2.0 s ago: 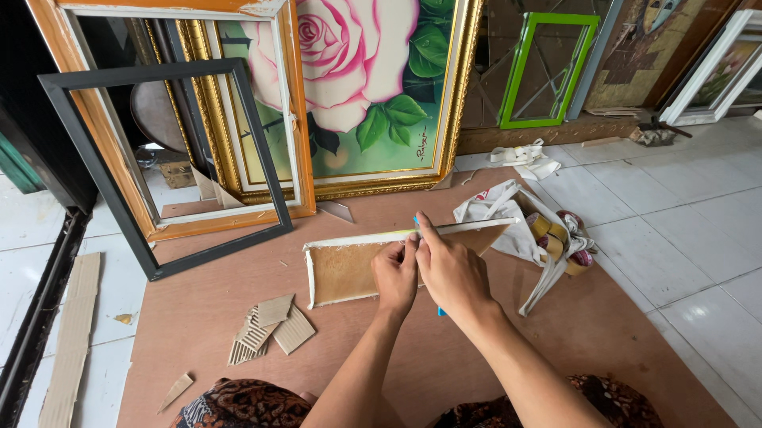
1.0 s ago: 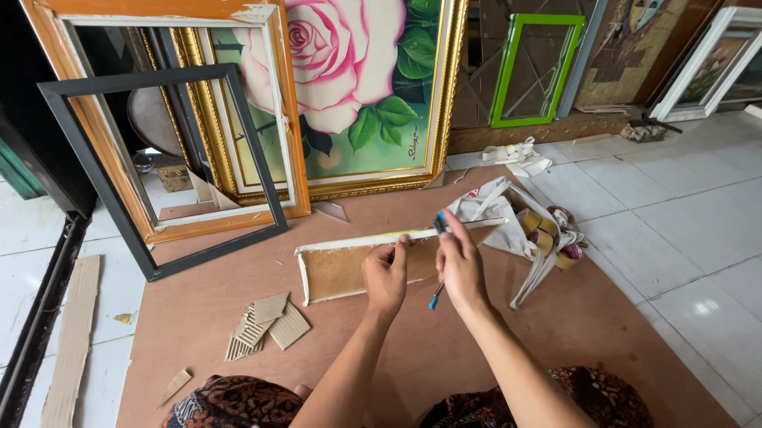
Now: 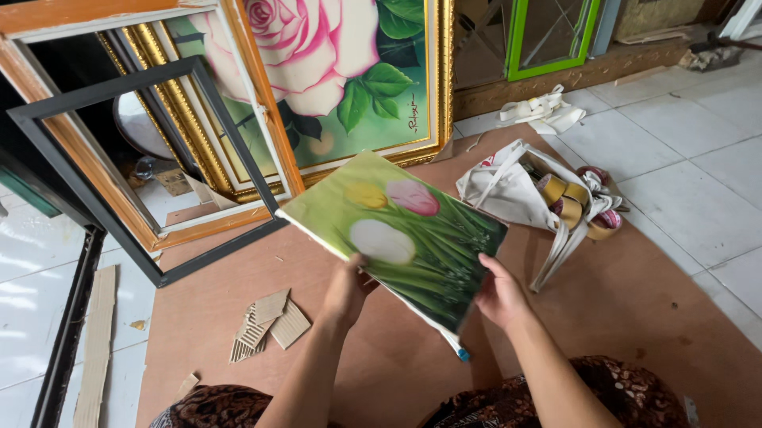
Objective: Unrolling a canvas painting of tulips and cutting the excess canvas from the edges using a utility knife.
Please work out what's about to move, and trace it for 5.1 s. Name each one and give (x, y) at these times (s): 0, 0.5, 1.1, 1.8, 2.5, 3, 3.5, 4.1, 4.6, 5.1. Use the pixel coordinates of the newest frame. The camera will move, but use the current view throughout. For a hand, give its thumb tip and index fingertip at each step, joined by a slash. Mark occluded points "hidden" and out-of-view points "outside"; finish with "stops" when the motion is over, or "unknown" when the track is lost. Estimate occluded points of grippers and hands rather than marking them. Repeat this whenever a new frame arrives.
tulip canvas painting on board: (395, 238) (410, 229) (376, 231) (376, 227) (373, 234) (380, 233) stops
left hand: (373, 260)/(371, 249) (369, 268)/(369, 271) (402, 263)/(407, 277) (409, 254)/(409, 265) (407, 248)/(416, 260) (436, 248)/(438, 268) (432, 252)/(436, 270) (419, 249)/(422, 264) (411, 267)/(415, 268) (423, 273)/(427, 272)
right hand: (472, 242)/(472, 257) (466, 250)/(470, 259) (431, 268)/(437, 279) (441, 262)/(440, 277) (442, 249)/(445, 265) (453, 254)/(453, 246) (452, 254)/(456, 254) (490, 242)/(485, 243) (440, 253)/(439, 268) (429, 267)/(439, 280)

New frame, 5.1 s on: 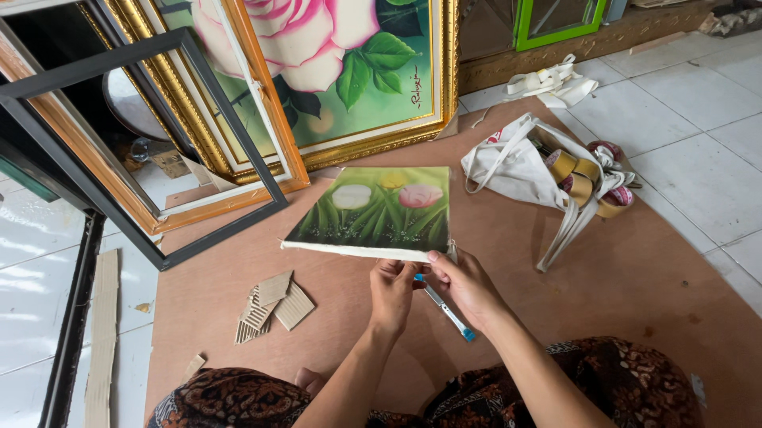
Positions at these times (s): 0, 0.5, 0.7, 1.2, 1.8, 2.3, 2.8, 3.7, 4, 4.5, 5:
tulip canvas painting on board: (377, 212) (344, 188) (349, 209) (373, 196) (368, 190) (362, 194) (365, 195) (370, 205) (368, 200) (373, 196) (372, 192)
blue-tipped metal stapler tool: (444, 307) (444, 307) (444, 307) (444, 307) (484, 203) (436, 196) (432, 198) (475, 224) (501, 199) (513, 178) (509, 187)
left hand: (421, 258)/(424, 258) (421, 173)/(424, 200) (424, 173)/(430, 202) (445, 157)/(453, 181) (435, 154)/(447, 182) (438, 158)/(438, 193) (442, 160)/(445, 190) (434, 174)/(445, 201) (435, 165)/(449, 185) (465, 163)/(473, 180) (470, 151)/(475, 168)
right hand: (426, 252)/(437, 266) (451, 176)/(449, 197) (457, 168)/(455, 191) (470, 197)/(451, 211) (480, 215)/(492, 204) (448, 169)/(444, 124) (440, 167)/(443, 131) (493, 164)/(489, 173) (473, 157)/(503, 162) (484, 158)/(507, 168) (502, 159)/(518, 112)

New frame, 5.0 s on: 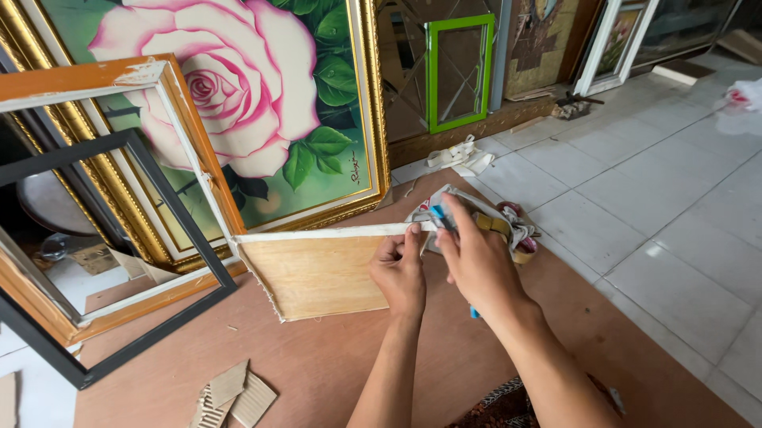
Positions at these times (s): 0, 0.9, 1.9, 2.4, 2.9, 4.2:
tulip canvas painting on board: (335, 269) (335, 269) (339, 314) (309, 266) (292, 253) (329, 293)
blue-tipped metal stapler tool: (455, 259) (432, 262) (440, 290) (437, 333) (427, 336) (432, 331)
left hand: (415, 226)/(420, 240) (418, 229)/(421, 239) (372, 287)/(396, 302) (380, 313)/(380, 313) (383, 318)/(383, 318) (380, 313)/(380, 309)
right hand: (444, 235)/(448, 198) (425, 239)/(419, 209) (421, 286)/(411, 278) (419, 299)/(422, 305) (404, 301)/(415, 309) (408, 294)/(418, 292)

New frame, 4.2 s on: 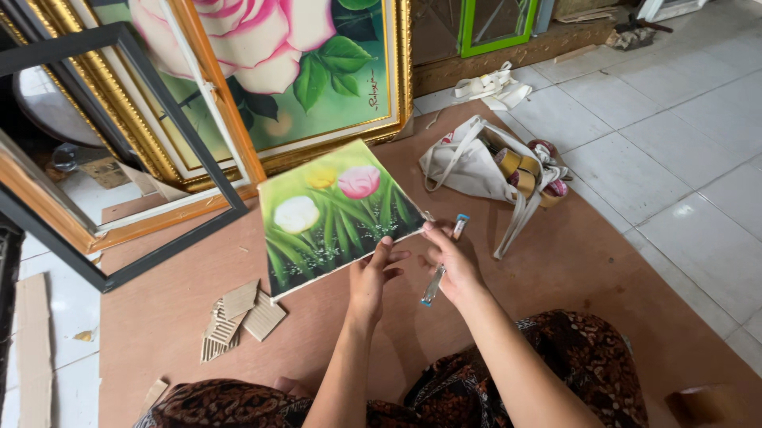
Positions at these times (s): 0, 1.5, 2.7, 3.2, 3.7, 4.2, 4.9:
tulip canvas painting on board: (337, 218) (410, 184) (370, 140) stops
blue-tipped metal stapler tool: (443, 262) (440, 232) (404, 153) (394, 159) stops
left hand: (390, 241)/(390, 239) (373, 227)/(393, 272) (372, 189)/(378, 175) stops
right hand: (421, 223)/(431, 223) (431, 203)/(436, 214) (397, 159)/(382, 132) (384, 159)/(353, 142) (375, 160)/(343, 141) (375, 159)/(345, 141) (373, 164)/(347, 147)

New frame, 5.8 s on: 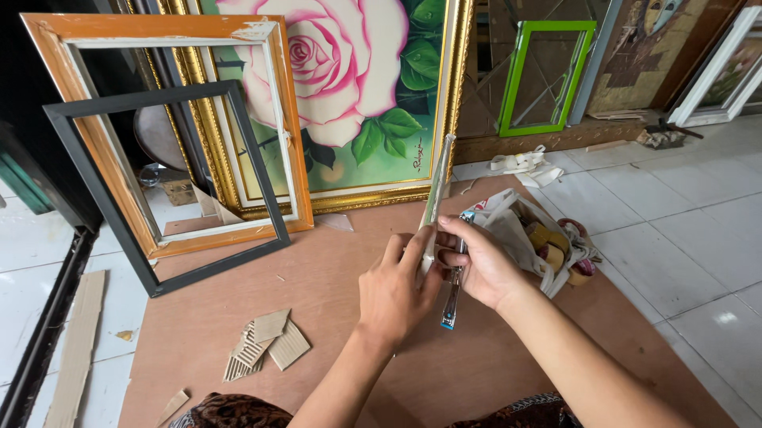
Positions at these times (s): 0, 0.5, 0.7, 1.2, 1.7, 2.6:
tulip canvas painting on board: (431, 208) (419, 209) (415, 209) (434, 213) stops
blue-tipped metal stapler tool: (457, 270) (445, 266) (466, 255) (444, 247) stops
left hand: (431, 270)/(432, 226) (410, 264)/(421, 243) (407, 259)/(415, 245) (412, 261)/(423, 252) stops
right hand: (437, 219)/(439, 225) (415, 226)/(431, 217) (436, 228)/(449, 207) (433, 246)/(409, 226) stops

